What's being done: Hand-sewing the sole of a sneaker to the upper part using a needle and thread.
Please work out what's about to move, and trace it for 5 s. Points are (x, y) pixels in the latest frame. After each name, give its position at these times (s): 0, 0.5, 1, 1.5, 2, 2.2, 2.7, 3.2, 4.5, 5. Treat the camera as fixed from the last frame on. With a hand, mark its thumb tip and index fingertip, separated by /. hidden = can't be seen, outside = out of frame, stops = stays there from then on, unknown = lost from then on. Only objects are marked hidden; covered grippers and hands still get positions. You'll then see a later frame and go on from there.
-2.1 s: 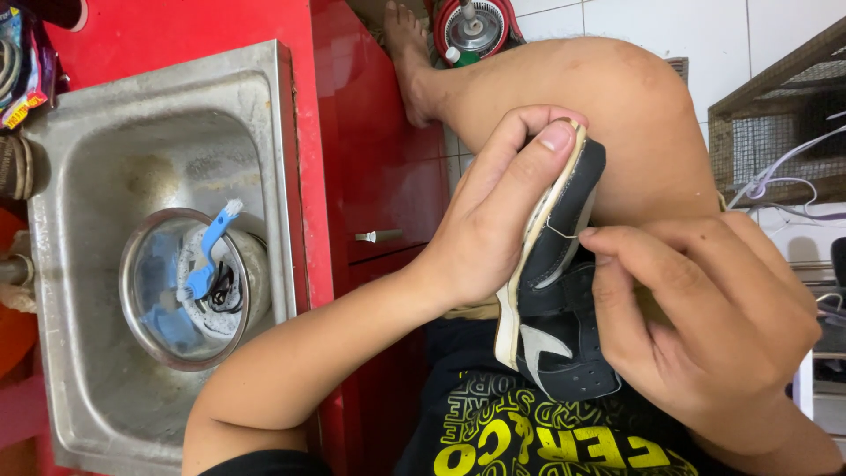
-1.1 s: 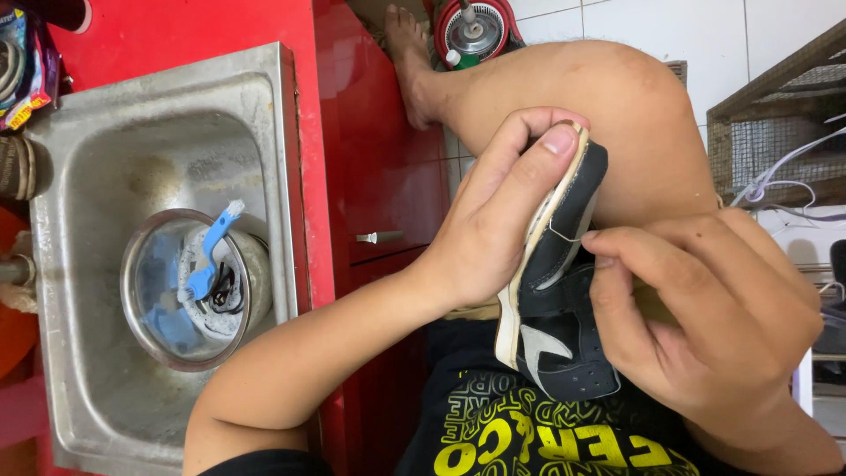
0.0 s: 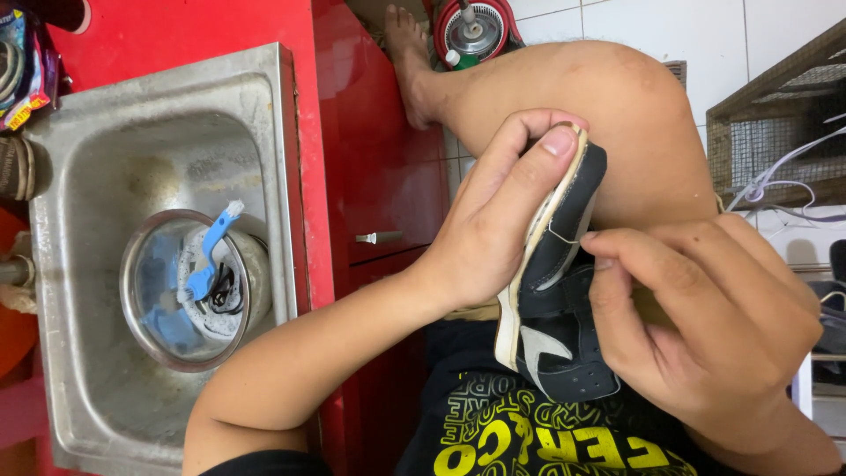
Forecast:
metal hooked needle tool: (576, 243) (580, 242) (586, 242) (583, 245) (578, 246) (578, 244) (581, 241) (586, 240) (593, 227) (580, 224)
right hand: (622, 228)/(592, 241) (636, 227)/(595, 244) (640, 228)/(602, 246) (625, 231)/(600, 246) (627, 229)/(594, 245) (632, 227)/(593, 245) (633, 228)/(596, 242) (643, 228)/(602, 244) (630, 222)/(619, 230) (608, 223)/(597, 230)

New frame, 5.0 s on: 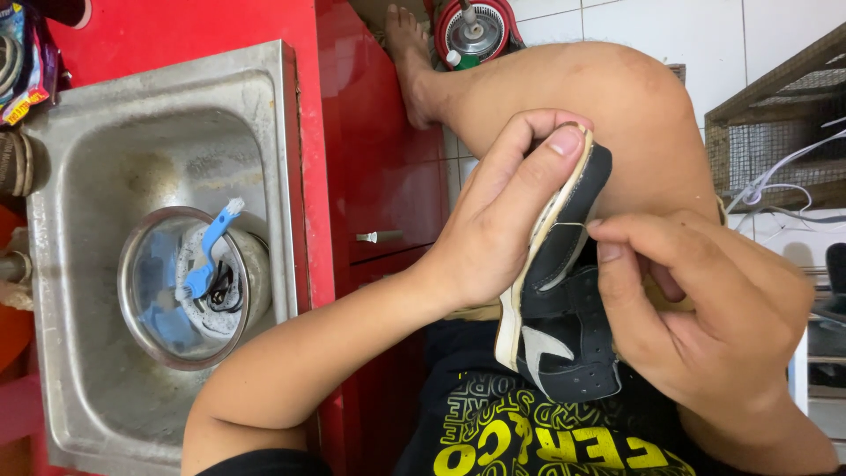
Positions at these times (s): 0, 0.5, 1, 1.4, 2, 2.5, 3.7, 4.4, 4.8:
metal hooked needle tool: (583, 225) (590, 216) (590, 216) (586, 218) (589, 221) (590, 225) (586, 258) (574, 238) (606, 275)
left hand: (566, 138)/(589, 137) (568, 138)/(591, 137) (569, 138)/(590, 138) (567, 140)/(590, 136) (571, 142)/(590, 139) (573, 142)/(592, 138) (570, 148)/(582, 139) (574, 154)/(580, 139) (572, 155)/(580, 135)
right hand: (611, 224)/(600, 231) (620, 214)/(606, 228) (622, 214)/(604, 227) (619, 215)/(601, 226) (618, 218)/(602, 230) (617, 219)/(607, 234) (587, 225)/(583, 228) (580, 235)/(599, 228) (589, 229)/(591, 223)

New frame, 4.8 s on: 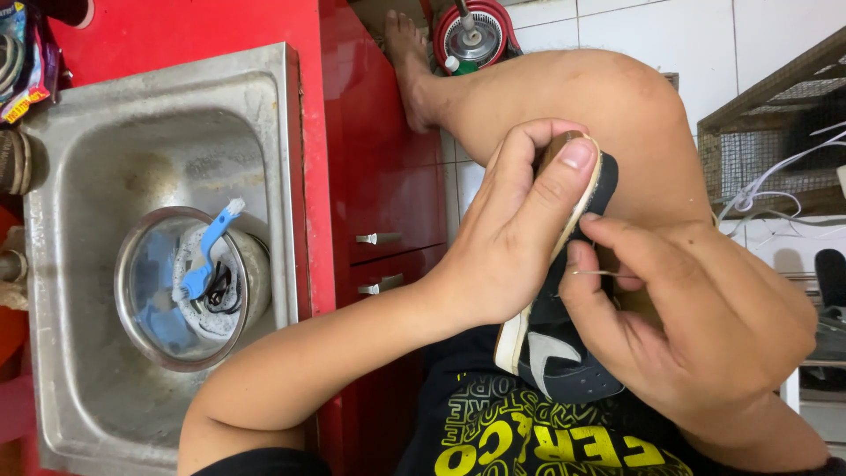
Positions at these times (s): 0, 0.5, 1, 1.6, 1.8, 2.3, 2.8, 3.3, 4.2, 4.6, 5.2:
metal hooked needle tool: (605, 274) (596, 256) (611, 237) (831, 200) (726, 198) outside (653, 218) (597, 224) (589, 225) stops
left hand: (573, 156)/(579, 138) (576, 161)/(583, 139) (582, 162)/(591, 140) (569, 139)/(590, 146) (565, 137)/(588, 140) (562, 138)/(585, 142) (559, 139)/(583, 141) (564, 138)/(588, 140) stops
right hand: (589, 229)/(591, 223) (593, 228)/(595, 252) (613, 224)/(629, 229) (773, 172)/(793, 171) (766, 176)/(752, 185) (762, 143)/(798, 119) (671, 220)/(667, 220) (636, 227)/(615, 224) (622, 225)/(609, 227) stops

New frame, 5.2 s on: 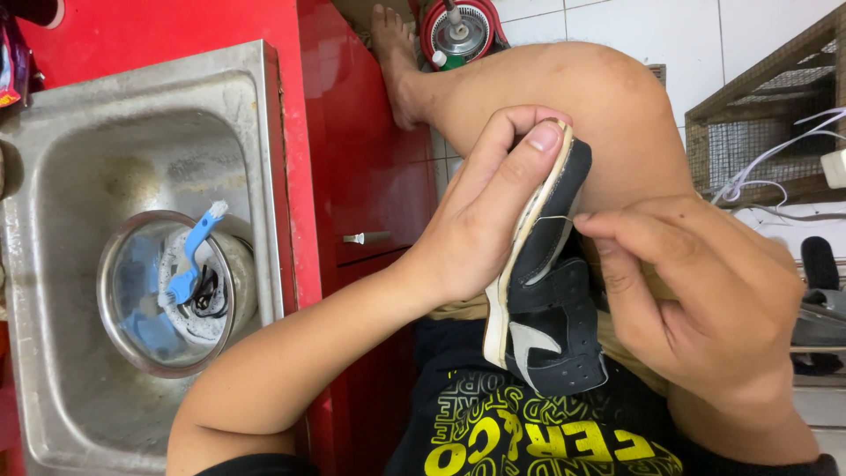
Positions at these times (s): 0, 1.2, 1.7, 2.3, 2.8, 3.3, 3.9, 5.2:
metal hooked needle tool: (570, 218) (573, 222) (573, 220) (572, 220) (573, 221) (572, 220) (563, 250) (559, 253)
right hand: (601, 216)/(586, 223) (603, 220)/(594, 224) (605, 215)/(594, 222) (603, 218)/(593, 222) (604, 218)/(591, 221) (605, 217)/(591, 223) (606, 239)/(580, 245) (610, 250)/(576, 256)

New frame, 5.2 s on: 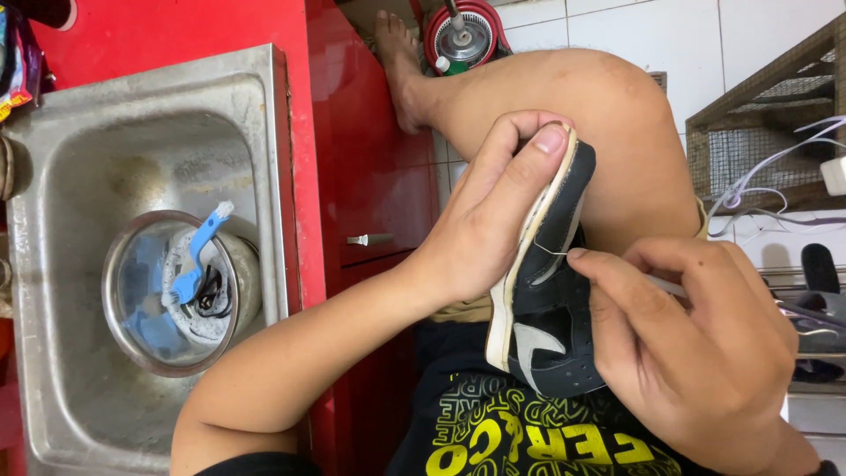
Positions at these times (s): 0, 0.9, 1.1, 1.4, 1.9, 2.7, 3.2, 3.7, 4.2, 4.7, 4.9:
metal hooked needle tool: (563, 254) (559, 255) (560, 257) (559, 254) (561, 248) (564, 253) (561, 253) (564, 248) (565, 246) (569, 244) (631, 235)
right hand: (613, 252)/(580, 257) (602, 253)/(576, 254) (605, 251)/(575, 254) (610, 247)/(573, 251) (615, 239)/(576, 247) (612, 245)/(583, 253) (605, 245)/(574, 248) (613, 242)/(580, 248) (618, 240)/(580, 245) (625, 238)/(585, 243) (675, 236)/(650, 232)

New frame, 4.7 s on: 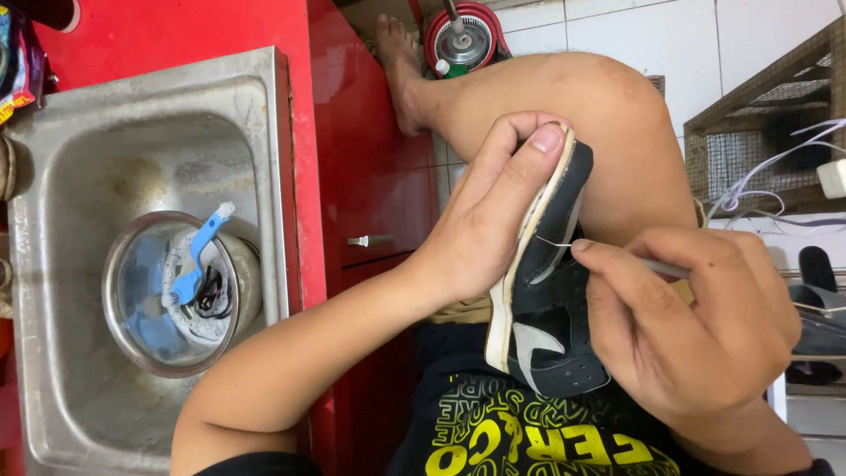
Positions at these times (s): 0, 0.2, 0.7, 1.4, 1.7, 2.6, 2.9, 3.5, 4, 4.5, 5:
metal hooked needle tool: (567, 245) (629, 236) (561, 249) (559, 244) (545, 247) (564, 248) stops
right hand: (623, 239)/(584, 244) (672, 236)/(648, 232) (607, 239)/(579, 243) (605, 235)/(570, 238) (588, 247)/(557, 247) (609, 238)/(579, 242) (629, 239)/(584, 249) (612, 244)/(582, 248) (606, 239)/(578, 243) (611, 241)/(580, 252) (600, 240)/(578, 244)

